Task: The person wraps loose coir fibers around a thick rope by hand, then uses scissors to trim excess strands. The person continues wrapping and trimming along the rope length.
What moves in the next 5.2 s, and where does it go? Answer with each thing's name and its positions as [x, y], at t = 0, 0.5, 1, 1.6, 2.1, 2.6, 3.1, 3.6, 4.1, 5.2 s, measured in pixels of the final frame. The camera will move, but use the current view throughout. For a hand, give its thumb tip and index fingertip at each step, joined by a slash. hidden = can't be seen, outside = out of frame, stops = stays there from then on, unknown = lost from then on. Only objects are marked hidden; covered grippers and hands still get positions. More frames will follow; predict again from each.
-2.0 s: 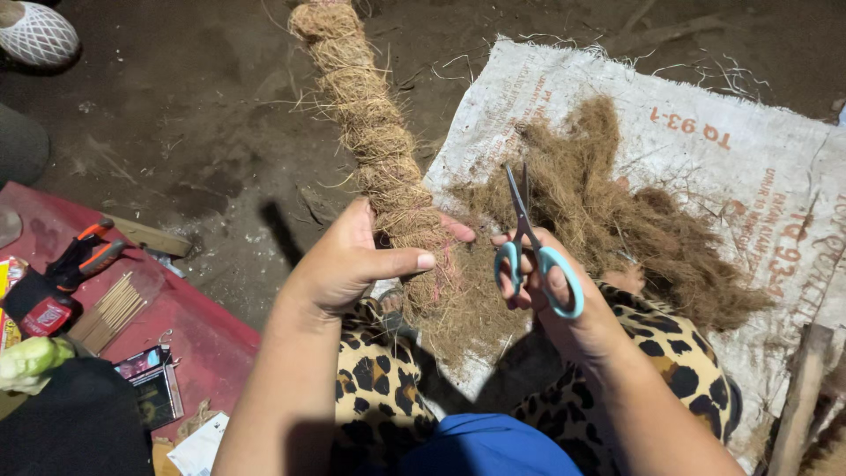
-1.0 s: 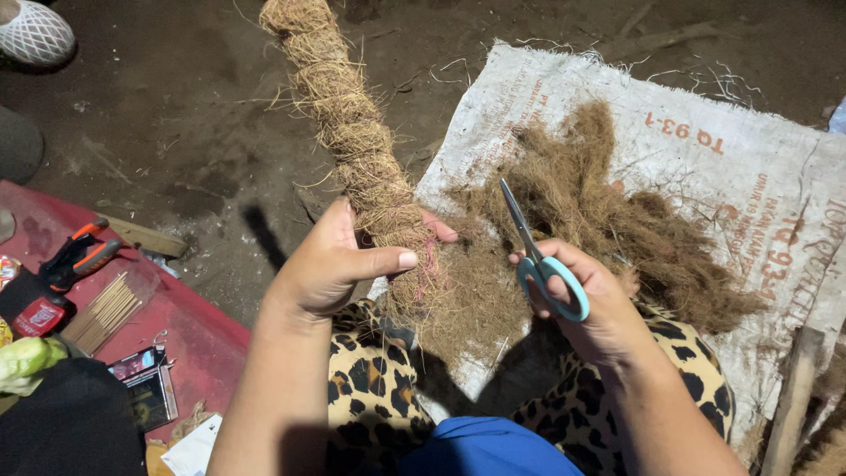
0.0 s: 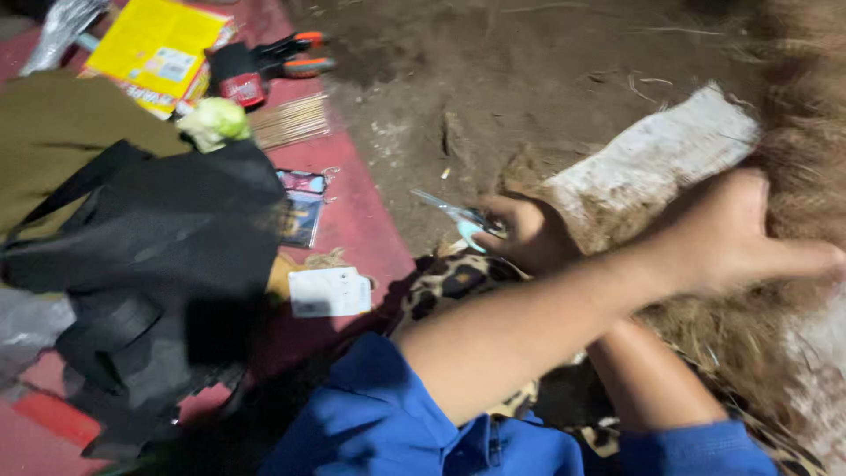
coir-wrapped pole: [806, 132] [798, 114] [778, 182] [770, 186] [769, 179] [772, 183] [758, 169] [761, 171] [759, 169] [778, 119]
light blue-handled scissors: [465, 218] [371, 237] [383, 226] stops
left hand: [827, 262]/[765, 252] [827, 255]/[760, 240] [775, 297]/[818, 260] [731, 312]/[776, 275] [729, 312]/[771, 275] [730, 321]/[763, 283] [735, 307]/[764, 284] [730, 306]/[770, 269] [726, 308]/[756, 276] [705, 313]/[684, 296]
right hand: [479, 240]/[472, 211] [409, 231]/[401, 221] [841, 291]/[829, 286] [748, 321]/[736, 293] [773, 327]/[774, 313] [778, 313]/[773, 311] [832, 341]/[812, 336] [745, 308]/[739, 295] [766, 322]/[780, 326] [753, 308]/[776, 310]

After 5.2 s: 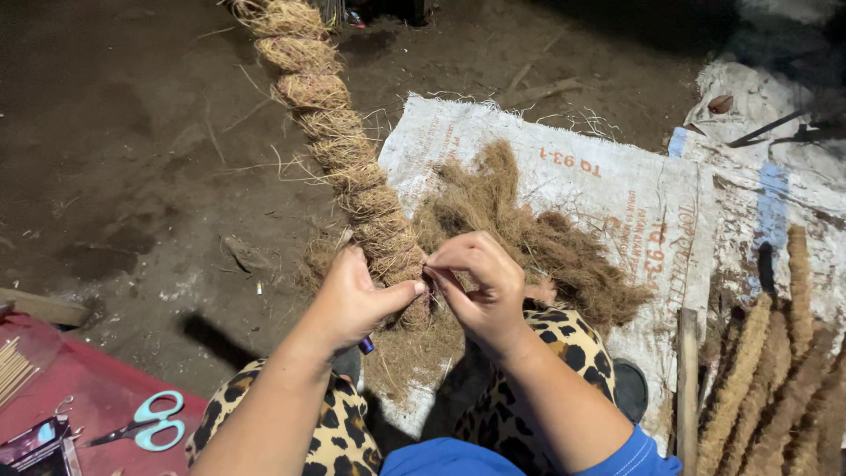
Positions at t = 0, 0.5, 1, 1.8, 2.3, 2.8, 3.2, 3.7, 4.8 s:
coir-wrapped pole: [337, 139] [339, 135] [328, 133] [327, 143] [334, 167] [330, 175] [334, 173] [337, 175] [367, 173]
left hand: [421, 289]/[402, 288] [422, 295]/[416, 261] [423, 289]/[416, 253] [418, 281]/[407, 259] [409, 285]/[407, 249] [405, 286]/[399, 263] [408, 287]/[405, 249] [407, 284]/[407, 251] [419, 301]/[392, 300]
right hand: [433, 268]/[437, 263] [442, 273]/[445, 272] [447, 261]/[455, 258] [467, 265]/[474, 264] [510, 217]/[510, 216] [437, 284]/[429, 277] [441, 269]/[438, 261] [433, 281]/[441, 278] [438, 269]/[452, 257]

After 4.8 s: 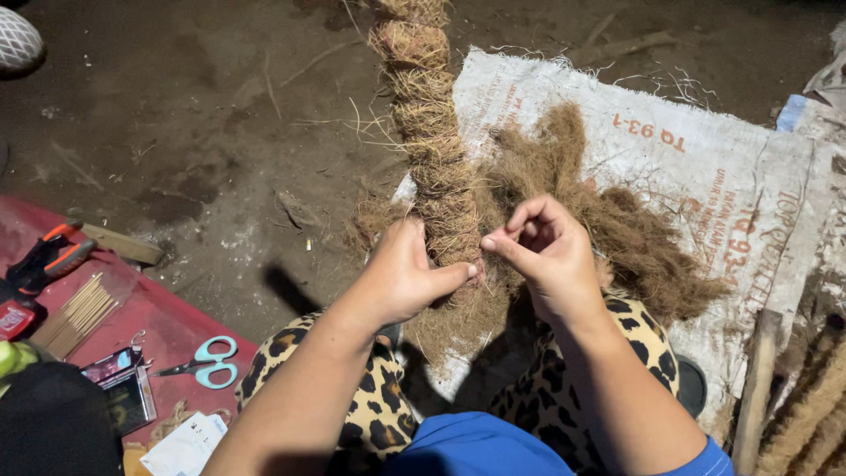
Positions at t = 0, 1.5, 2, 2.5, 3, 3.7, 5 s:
coir-wrapped pole: [430, 132] [409, 136] [409, 137] [424, 141] [429, 140] [431, 141] [423, 139]
left hand: [474, 272]/[445, 269] [469, 261]/[472, 229] [468, 262]/[471, 236] [471, 273]/[437, 268] [472, 273]/[430, 260] [477, 273]/[462, 255] [474, 280]/[466, 240]
right hand: [497, 240]/[513, 229] [491, 246]/[488, 231] [503, 248]/[508, 244] [495, 248]/[496, 239] [491, 248]/[495, 238] [492, 249]/[493, 239] [518, 265]/[521, 240]

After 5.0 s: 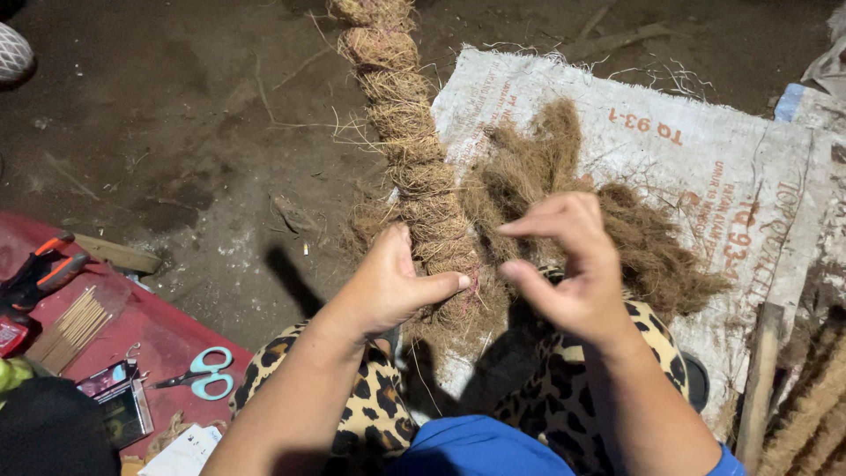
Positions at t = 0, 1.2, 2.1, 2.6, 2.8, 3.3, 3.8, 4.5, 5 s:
left hand: [465, 282]/[457, 241] [461, 287]/[462, 233] [469, 280]/[441, 266] [467, 278]/[451, 270] [467, 277]/[451, 270] [468, 278]/[448, 268] [466, 277]/[449, 262] [467, 280]/[459, 265] [467, 279]/[434, 265]
right hand: [510, 265]/[512, 240] [519, 235]/[520, 225] [485, 249]/[487, 248] [492, 248]/[492, 241] [489, 249]/[491, 241] [490, 256]/[490, 243] [489, 262]/[484, 245] [488, 260]/[496, 250] [486, 266]/[486, 249]

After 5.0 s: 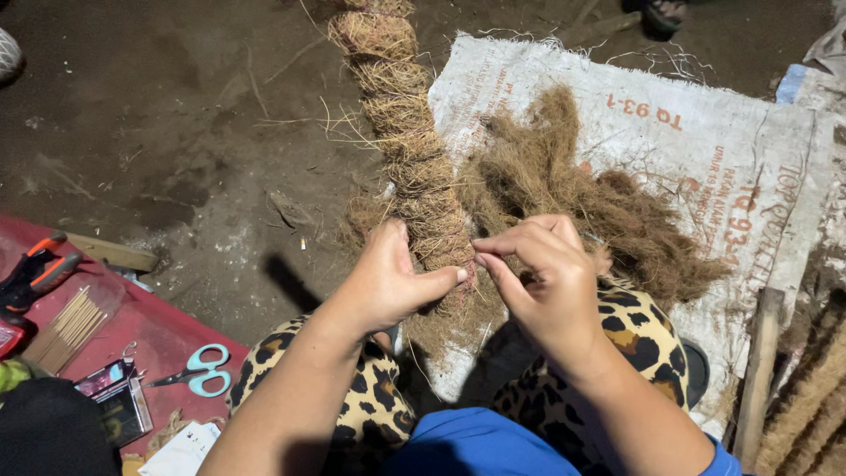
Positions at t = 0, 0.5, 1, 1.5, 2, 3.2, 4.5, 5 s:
coir-wrapped pole: [408, 143] [409, 141] [407, 141] [404, 142] [412, 147] [423, 134] outside outside
left hand: [462, 274]/[428, 260] [463, 276]/[438, 256] [460, 276]/[444, 249] [458, 280]/[463, 231] [459, 281]/[465, 234] [463, 283]/[461, 258] [574, 285]/[603, 227] [574, 270]/[594, 223]
right hand: [481, 261]/[480, 243] [487, 261]/[490, 246] [486, 259]/[487, 245] [492, 257]/[488, 232] [492, 251]/[493, 245] [481, 260]/[478, 202] [589, 255]/[598, 215] [583, 242]/[586, 208]

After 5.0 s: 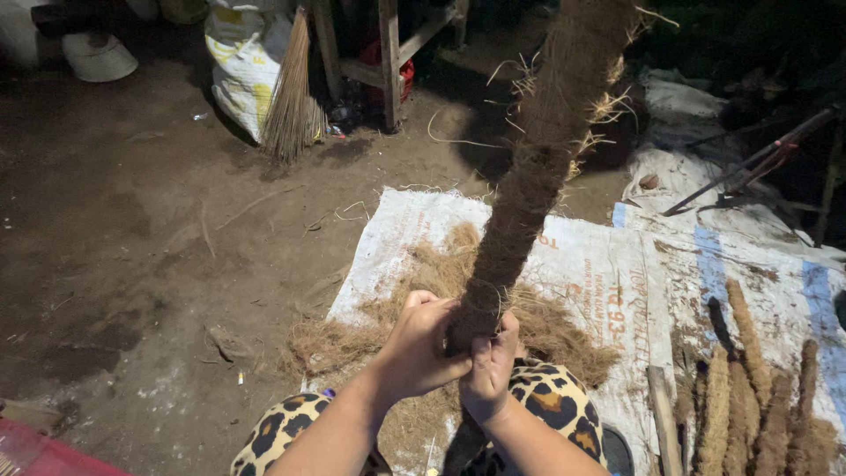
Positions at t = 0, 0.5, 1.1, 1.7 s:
coir-wrapped pole: [542, 165] [466, 193] [598, 290] [793, 451]
left hand: [473, 361]/[480, 323] [466, 316]/[445, 316] [546, 385]/[576, 330] [526, 451]/[530, 391]
right hand: [479, 339]/[478, 313] [455, 310]/[482, 269] [538, 361]/[567, 335] outside

